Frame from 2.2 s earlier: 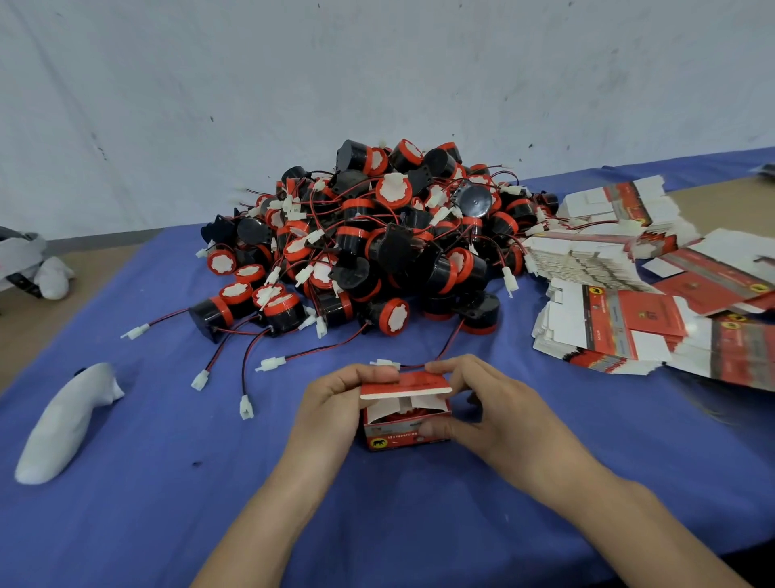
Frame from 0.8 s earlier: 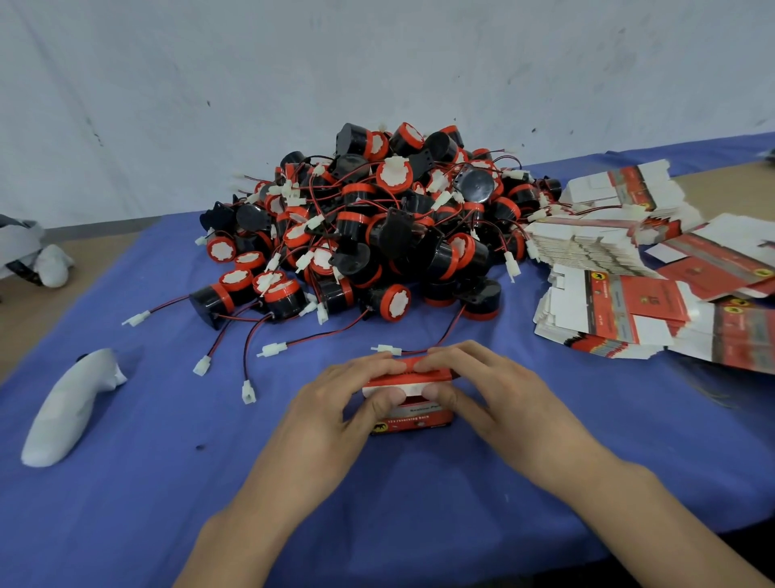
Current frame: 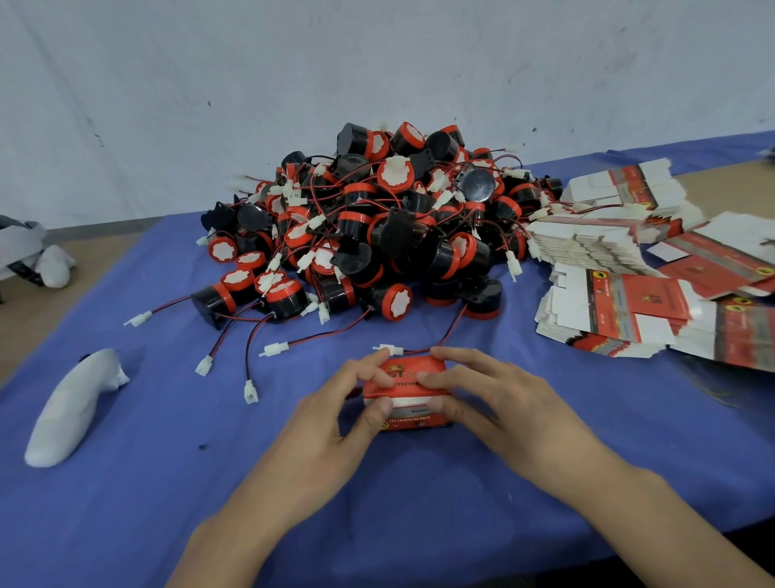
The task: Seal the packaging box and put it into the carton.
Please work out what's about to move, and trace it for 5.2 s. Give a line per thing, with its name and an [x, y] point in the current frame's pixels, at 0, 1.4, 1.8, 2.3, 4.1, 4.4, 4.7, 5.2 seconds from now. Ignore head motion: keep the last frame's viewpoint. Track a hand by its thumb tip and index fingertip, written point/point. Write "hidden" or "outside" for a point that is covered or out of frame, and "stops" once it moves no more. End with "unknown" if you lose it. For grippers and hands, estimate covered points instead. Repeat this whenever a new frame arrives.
red printed packaging box: [406, 393] [408, 392] [408, 391] [411, 337] hidden hidden hidden hidden
left hand: [390, 396]/[396, 383] [396, 416]/[413, 394] [405, 405]/[413, 392] [391, 297]/[407, 324] unknown
right hand: [434, 402]/[417, 386] [439, 403]/[419, 393] [418, 401]/[425, 392] [417, 302]/[409, 318] unknown

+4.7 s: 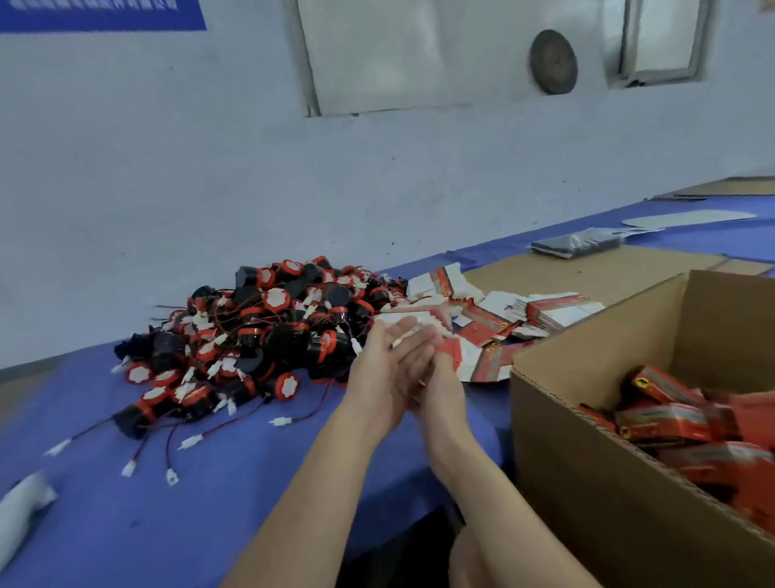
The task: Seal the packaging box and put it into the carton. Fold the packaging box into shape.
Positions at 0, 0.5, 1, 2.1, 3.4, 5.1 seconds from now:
red and white folding packaging box: [453, 354] [453, 354] [423, 361] [288, 418] [303, 405] [306, 392]
left hand: [382, 320]/[417, 325] [267, 396]/[293, 404] [263, 397]/[287, 405] [237, 392]/[269, 401] [277, 376]/[299, 367] [302, 396]/[276, 362]

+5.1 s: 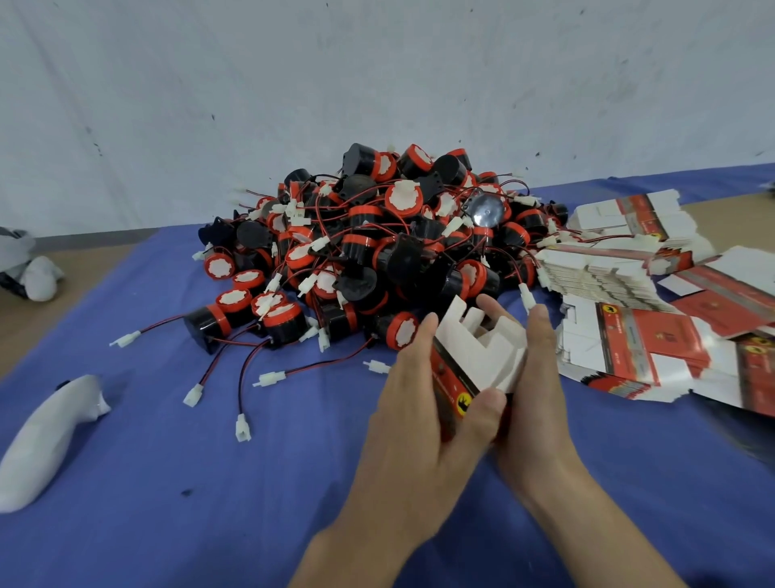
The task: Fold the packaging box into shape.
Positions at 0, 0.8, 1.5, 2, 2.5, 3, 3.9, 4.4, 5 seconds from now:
red and white folding packaging box: [472, 370] [487, 386] [444, 370] [415, 359] [406, 387] [426, 381] [428, 389] [418, 389] [415, 395]
left hand: [497, 399]/[440, 311] [436, 340]/[446, 316] unknown

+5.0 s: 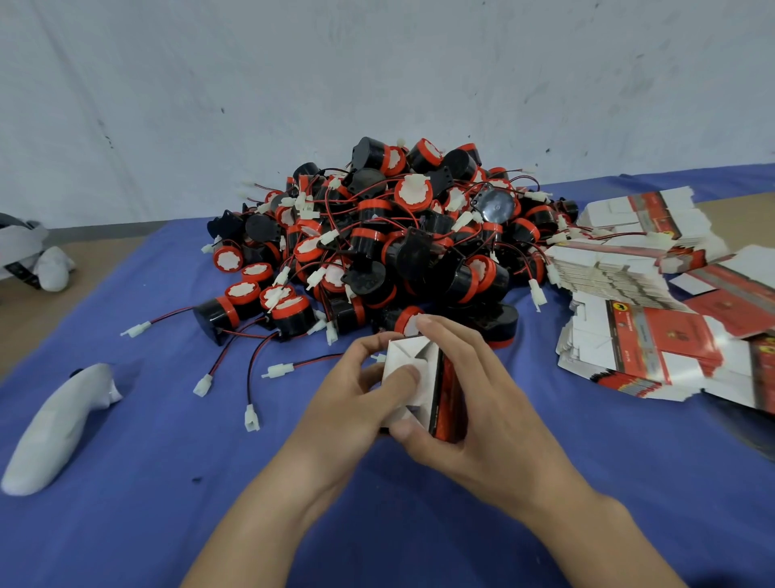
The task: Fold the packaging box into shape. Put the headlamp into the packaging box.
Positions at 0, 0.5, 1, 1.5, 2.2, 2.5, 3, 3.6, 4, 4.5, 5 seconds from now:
red and white folding packaging box: [424, 388] [420, 388] [423, 384] [421, 363] [407, 373] [387, 345] [422, 378] stops
black and red headlamp with wire: [404, 320] [404, 320] [404, 320] hidden hidden hidden hidden hidden [307, 364] [325, 351] [311, 301]
left hand: [422, 369]/[412, 341] [416, 376]/[417, 336] [409, 362]/[417, 325] [379, 336]/[396, 318] [429, 360]/[419, 339] [425, 384]/[420, 376] [353, 335]/[377, 344] [308, 357]/[313, 353] [189, 392]/[178, 371] [325, 365]/[301, 322] [316, 327]/[275, 283]
right hand: [392, 422]/[416, 316] [383, 438]/[418, 308] [389, 439]/[422, 307] [401, 422]/[433, 296] [406, 423]/[423, 313] [403, 426]/[445, 300] [432, 426]/[452, 326] [427, 420]/[454, 323] [428, 419]/[440, 326] [424, 417]/[430, 334] [434, 400]/[464, 311]

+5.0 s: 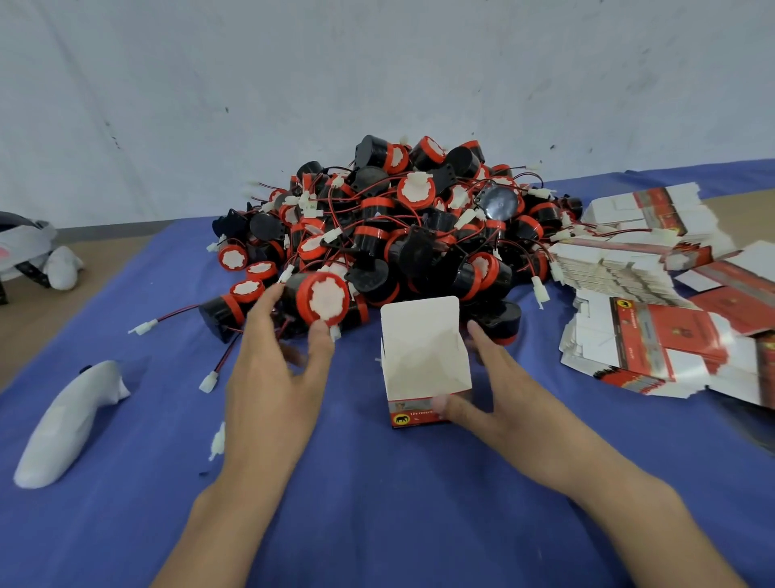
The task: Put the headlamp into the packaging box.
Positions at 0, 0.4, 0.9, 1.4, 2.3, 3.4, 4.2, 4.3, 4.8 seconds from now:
black and red headlamp with wire: [315, 298] [445, 313] [483, 316] [470, 334] [464, 381] [437, 362] [406, 340] [402, 341] [405, 351]
left hand: [319, 324]/[279, 280] [435, 361]/[401, 282] [457, 376]/[447, 334] [430, 376]/[415, 347] [495, 440]/[454, 384] [465, 415]/[433, 328] [422, 387]/[396, 312] [416, 379]/[388, 308] [400, 384]/[396, 327]
right hand: [437, 396]/[467, 308] [456, 324]/[402, 313] [500, 307]/[473, 277] [498, 316]/[480, 264] [483, 318]/[459, 364] [477, 340]/[436, 312] [528, 308]/[495, 287] [532, 307]/[506, 289] [429, 411]/[457, 313]

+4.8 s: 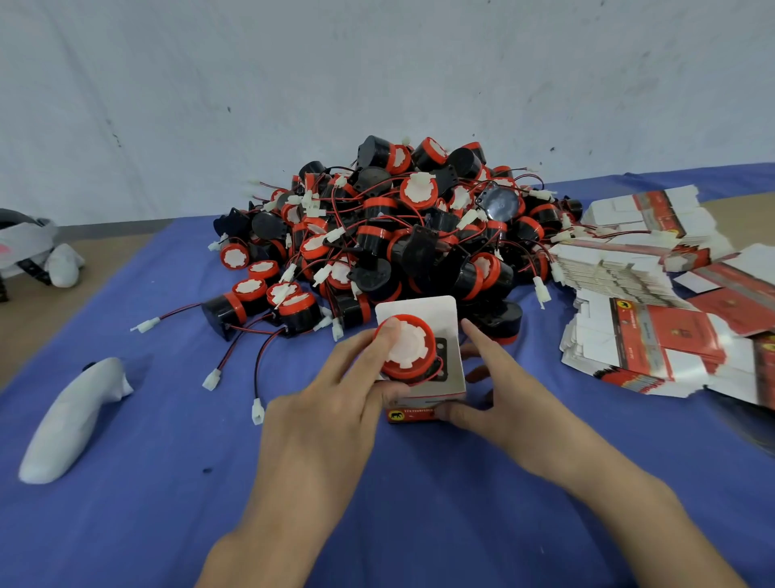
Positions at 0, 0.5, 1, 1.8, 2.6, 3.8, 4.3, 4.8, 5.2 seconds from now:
red and white folding packaging box: [424, 382] [400, 379] [410, 378] stops
black and red headlamp with wire: [409, 349] [408, 370] [409, 382] stops
left hand: [404, 381]/[401, 325] [385, 423]/[404, 361] [399, 390]/[397, 380] [385, 351]/[387, 321] [369, 370]/[377, 353] [376, 361]/[387, 362] [368, 374]/[374, 380] [361, 432]/[360, 439] [372, 397]/[380, 376]
right hand: [432, 408]/[459, 312] [413, 418]/[418, 330] [418, 369]/[422, 342] [411, 376]/[422, 358] [412, 380]/[419, 354] [415, 379]/[418, 359] [411, 381]/[415, 363] stops

